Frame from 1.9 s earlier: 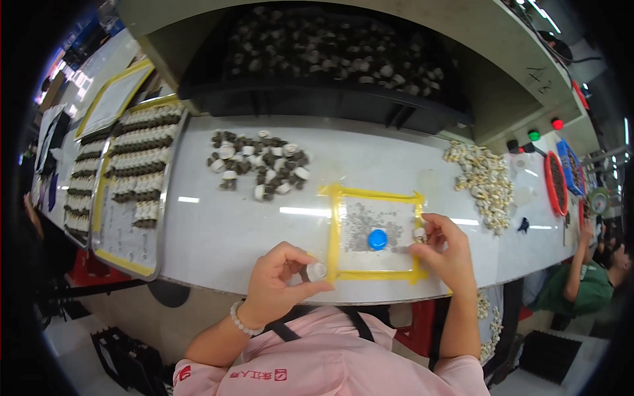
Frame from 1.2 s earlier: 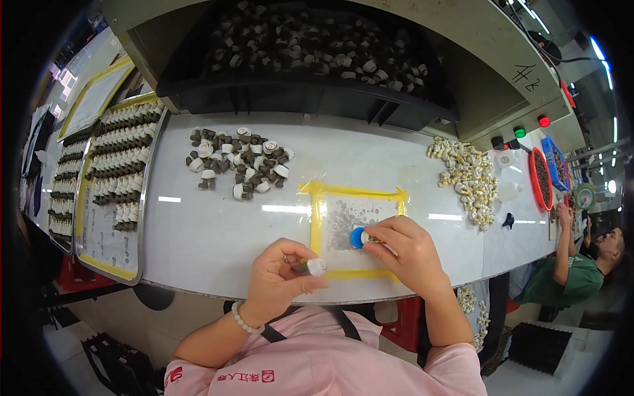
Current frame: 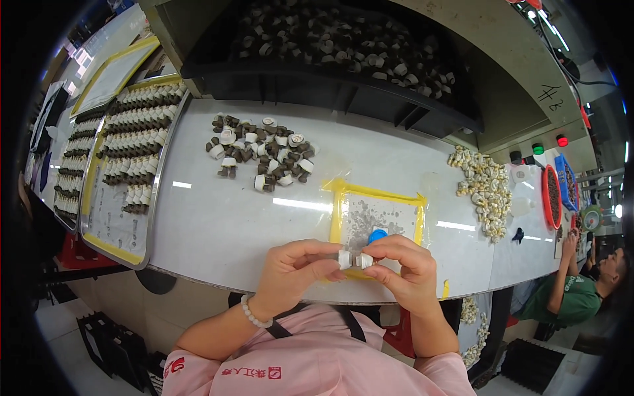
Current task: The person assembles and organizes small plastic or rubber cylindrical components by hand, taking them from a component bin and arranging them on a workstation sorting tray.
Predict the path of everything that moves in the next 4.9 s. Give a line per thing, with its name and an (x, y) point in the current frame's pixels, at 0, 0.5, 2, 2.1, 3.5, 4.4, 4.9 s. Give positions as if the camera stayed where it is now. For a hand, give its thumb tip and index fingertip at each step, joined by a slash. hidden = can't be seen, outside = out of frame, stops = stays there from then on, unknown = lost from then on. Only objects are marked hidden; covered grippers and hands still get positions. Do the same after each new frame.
white and dark brown figurine base: (342, 259) (339, 264) (343, 269) (346, 268) (354, 272) (130, 193) hidden
small white and yellow figurine top: (366, 261) (351, 263) (358, 273) (358, 271) (372, 269) (130, 185) hidden
white and dark brown figurine base: (228, 166) (228, 166) (228, 166) (228, 166) (228, 166) (228, 166) (238, 183)
left hand: (330, 265)/(338, 248) (328, 268)/(336, 252) (327, 272)/(332, 249) (329, 274)/(335, 252) (348, 282)/(352, 261) (130, 196)/(127, 196) (228, 190)/(227, 157)
right hand: (366, 270)/(367, 251) (352, 275)/(351, 257) (360, 285)/(359, 268) (361, 284)/(360, 269) (366, 283)/(371, 265) (413, 250)/(411, 237) (475, 203)/(480, 190)

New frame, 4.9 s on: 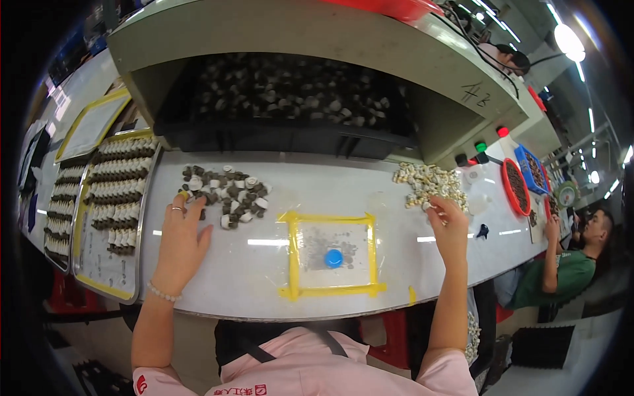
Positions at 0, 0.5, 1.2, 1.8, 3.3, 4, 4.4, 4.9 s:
white and dark brown figurine base: (212, 223) (222, 237) (270, 270) (304, 280) (289, 291) (284, 284) (286, 283) (289, 289)
small white and yellow figurine top: hidden hidden (371, 249) (342, 259) (299, 290) (299, 287) (302, 285) (302, 294)
left hand: (204, 229)/(200, 201) (221, 251)/(220, 232) (256, 265)/(282, 267) (290, 278)/(298, 270) (280, 291)/(283, 284) (273, 278)/(279, 277) (280, 288)/(285, 277) (284, 295)/(289, 280)
right hand: (429, 212)/(432, 199) (400, 221)/(401, 210) (374, 257)/(373, 242) (348, 266)/(345, 256) (304, 300)/(296, 282) (300, 302)/(297, 276) (302, 300)/(300, 277) (301, 303)/(297, 283)

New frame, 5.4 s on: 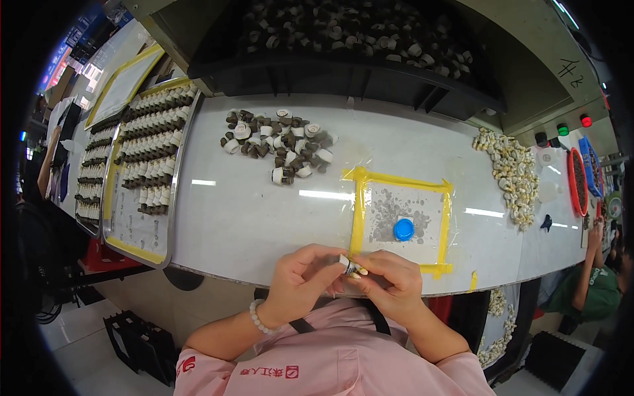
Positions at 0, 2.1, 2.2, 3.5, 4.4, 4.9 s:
white and dark brown figurine base: (343, 263) (344, 257) (346, 257) (138, 210) hidden hidden
small white and yellow figurine top: (357, 270) (360, 267) (362, 265) (141, 200) hidden hidden
white and dark brown figurine base: (282, 175) (282, 175) (282, 175) (282, 175) (277, 188) (322, 239)
left hand: (336, 267)/(344, 253) (340, 267)/(347, 250) (342, 266)/(350, 249) (144, 208)/(140, 204) (279, 198)/(278, 180) (318, 246)/(328, 211)
right hand: (354, 279)/(352, 257) (357, 276)/(355, 255) (360, 275)/(357, 254) (365, 264)/(360, 257) (465, 227)/(470, 216) (505, 192)/(508, 182)

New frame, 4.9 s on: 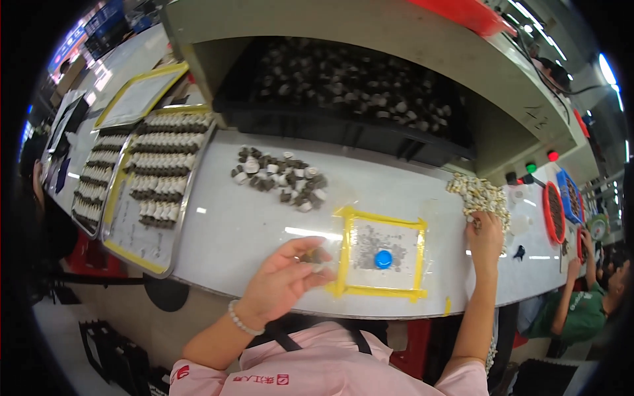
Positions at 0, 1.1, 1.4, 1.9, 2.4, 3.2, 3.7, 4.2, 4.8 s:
white and dark brown figurine base: (313, 261) (343, 282) (349, 283) (353, 285) (353, 288) (350, 285) (142, 226) (141, 216) hidden
small white and yellow figurine top: hidden (384, 257) (389, 256) (368, 283) (363, 286) (364, 284) (144, 214) (141, 206) hidden
small white and yellow figurine top: hidden hidden hidden hidden hidden hidden hidden (435, 235) (410, 256)
left hand: (309, 268)/(318, 240) (329, 282)/(336, 270) (336, 286)/(342, 271) (341, 290)/(346, 277) (344, 292)/(348, 281) (345, 294)/(346, 277) (145, 237)/(135, 225) (138, 224)/(133, 215) (264, 201)/(262, 178)
right hand: (474, 226)/(476, 217) (390, 265)/(387, 255) (392, 266)/(391, 251) (373, 291)/(368, 272) (364, 297)/(362, 278) (434, 242)/(434, 233) (466, 215)/(467, 211) (440, 246)/(437, 231) (412, 265)/(413, 250)

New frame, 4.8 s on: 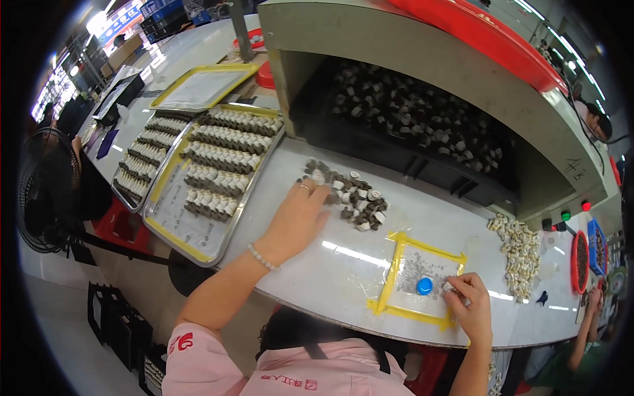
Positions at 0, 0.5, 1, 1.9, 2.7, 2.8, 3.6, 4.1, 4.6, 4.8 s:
white and dark brown figurine base: hidden (310, 219) (382, 292) (395, 301) (400, 304) (401, 301) (390, 305) (386, 312) stops
small white and yellow figurine top: (448, 287) (432, 287) (427, 285) (411, 302) (409, 306) (412, 304) (399, 312) (396, 320) stops
left hand: (325, 212)/(328, 190) (309, 230)/(314, 213) (376, 303)/(381, 281) (387, 313)/(393, 293) (391, 314)/(398, 295) (390, 312)/(397, 290) (380, 313)/(390, 293) (376, 318)/(387, 304) stops
right hand: (448, 296)/(452, 282) (433, 294)/(437, 283) (431, 293)/(431, 285) (414, 310)/(412, 293) (408, 315)/(407, 298) (411, 313)/(412, 296) (395, 319)/(402, 303) (393, 325)/(398, 308) stops

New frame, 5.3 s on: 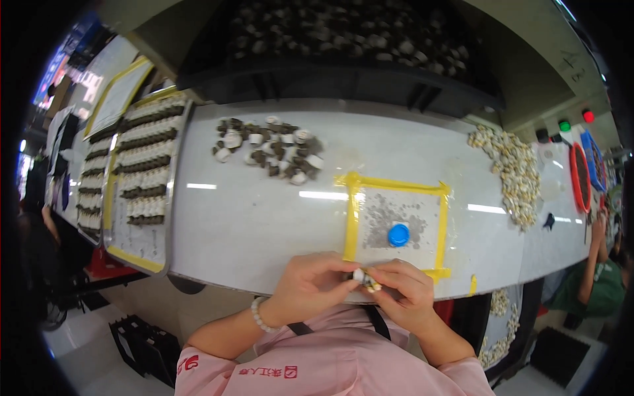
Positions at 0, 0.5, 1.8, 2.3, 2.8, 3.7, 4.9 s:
white and dark brown figurine base: (356, 275) (368, 287) hidden hidden hidden hidden hidden
small white and yellow figurine top: (371, 283) (388, 278) hidden hidden hidden hidden hidden
white and dark brown figurine base: (222, 154) (222, 154) hidden (227, 172) (201, 189) (103, 161) (103, 153)
left hand: (351, 285)/(358, 268) (357, 296)/(368, 279) (222, 179)/(220, 154) (222, 182)/(222, 158) (210, 201)/(188, 182) (109, 154)/(99, 160) (104, 145)/(99, 154)
right hand: (369, 289)/(368, 274) (375, 292)/(381, 272) (377, 281)/(378, 267) (376, 284)/(375, 269) (379, 281)/(375, 271) (387, 270)/(384, 260) (391, 269)/(387, 259)

